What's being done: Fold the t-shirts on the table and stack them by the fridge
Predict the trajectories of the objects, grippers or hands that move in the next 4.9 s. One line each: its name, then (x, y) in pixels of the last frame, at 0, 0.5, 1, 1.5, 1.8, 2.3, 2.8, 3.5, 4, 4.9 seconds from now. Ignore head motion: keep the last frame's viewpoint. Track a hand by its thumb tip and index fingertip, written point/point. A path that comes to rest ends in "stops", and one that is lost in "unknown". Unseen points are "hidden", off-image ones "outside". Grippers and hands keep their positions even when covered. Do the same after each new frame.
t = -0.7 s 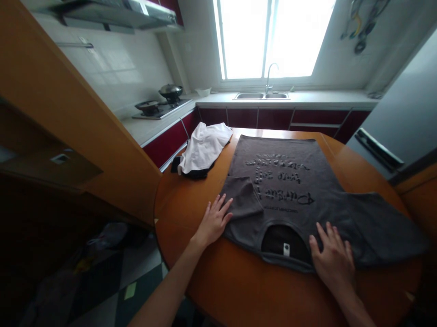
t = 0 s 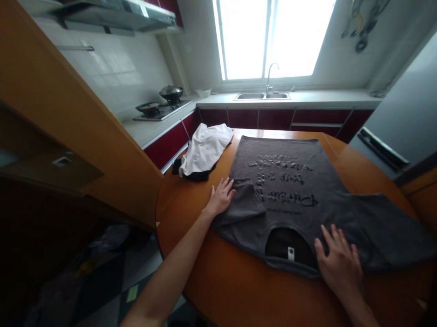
dark gray printed t-shirt: (288, 193) (288, 193) (288, 193) (288, 193) (288, 193) (288, 193) (288, 193) (288, 193) (288, 193) (280, 184)
left hand: (234, 190)/(233, 181) (248, 194)/(248, 181) (261, 197)/(255, 182) (262, 205)/(256, 190) (247, 206)/(247, 192) (248, 202)/(244, 188) (252, 187)/(246, 177) (257, 192)/(253, 182) (255, 190)/(258, 182) (253, 189)/(257, 188)
right hand: (319, 241)/(322, 227) (318, 241)/(322, 227) (319, 240)/(322, 227) (320, 240)/(322, 227) (320, 241)/(322, 227) (319, 240)/(322, 226) (318, 239)/(321, 225) (318, 238)/(321, 224) (319, 236)/(323, 221) outside/(425, 235)

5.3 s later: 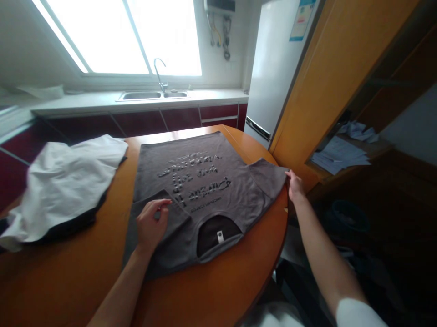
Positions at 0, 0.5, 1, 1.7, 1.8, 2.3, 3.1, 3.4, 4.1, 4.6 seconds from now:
left hand: (165, 206)/(171, 203) (166, 207)/(171, 204) (168, 207)/(173, 205) (169, 207)/(174, 205) (169, 207)/(174, 205) (169, 207)/(174, 206) (175, 207)/(173, 196) (182, 211)/(175, 197) (183, 212)/(175, 199) (163, 208)/(151, 201)
right hand: (290, 169)/(284, 172) (239, 201)/(234, 189) (238, 175)/(238, 167) (226, 179)/(231, 169) (225, 181)/(229, 171) (229, 188)/(232, 190) (230, 179)/(227, 171) (223, 185)/(228, 175) (226, 183)/(229, 174) (230, 182)/(231, 174)

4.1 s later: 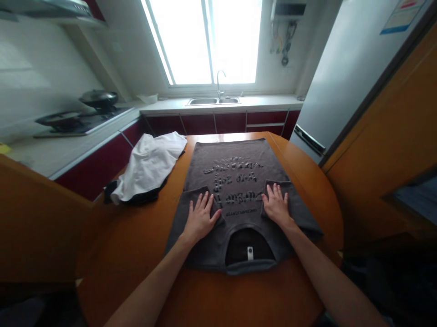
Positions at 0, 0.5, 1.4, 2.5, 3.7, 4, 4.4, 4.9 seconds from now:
left hand: (219, 210)/(214, 196) (204, 201)/(196, 192) unknown

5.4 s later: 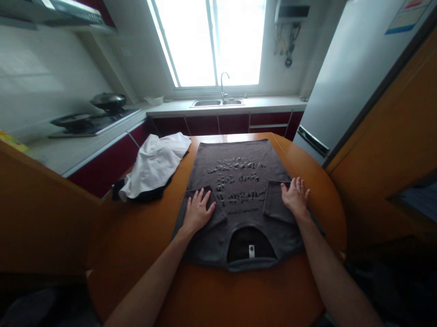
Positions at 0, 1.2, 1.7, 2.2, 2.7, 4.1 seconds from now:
right hand: (283, 185)/(294, 180) (273, 186)/(280, 179) (272, 189)/(278, 182) (273, 188)/(277, 181) (272, 192)/(272, 185) (301, 251)/(289, 247)

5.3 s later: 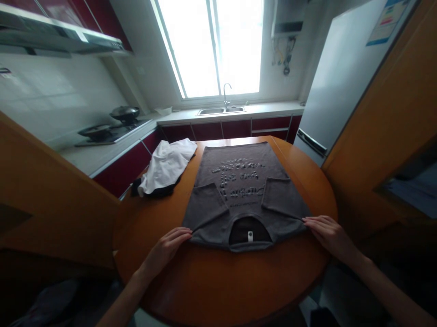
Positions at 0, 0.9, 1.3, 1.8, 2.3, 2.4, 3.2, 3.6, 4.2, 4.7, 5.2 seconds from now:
dark gray printed t-shirt: (242, 190) (242, 216) (239, 198) (239, 197) (239, 190) stops
left hand: (184, 240)/(193, 237) (157, 271)/(167, 272) (184, 215)/(185, 212) (184, 212)/(184, 210) (193, 193)/(191, 192) (191, 191)/(190, 190) (195, 188)/(194, 182) (240, 191)/(240, 182) (242, 195)/(240, 185) (242, 195)/(240, 185) unknown
right hand: (311, 228)/(302, 226) (329, 252)/(321, 250) (297, 205)/(295, 204) (295, 203)/(296, 204) (288, 186)/(288, 186) (288, 184)/(288, 184) (282, 179)/(284, 179) (251, 185)/(251, 177) (257, 184)/(262, 175) (274, 183)/(282, 177) (252, 192)/(253, 183)

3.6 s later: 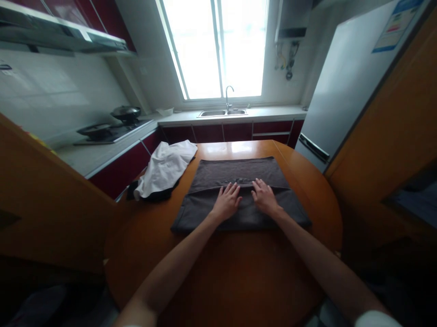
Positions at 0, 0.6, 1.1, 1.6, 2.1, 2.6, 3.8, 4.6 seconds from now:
right hand: (253, 192)/(252, 183) (259, 191)/(264, 181) (276, 190)/(285, 184) (253, 199)/(255, 189) (252, 199)/(253, 188) (257, 199)/(257, 190) (288, 196)/(292, 187) (311, 225)/(307, 217)

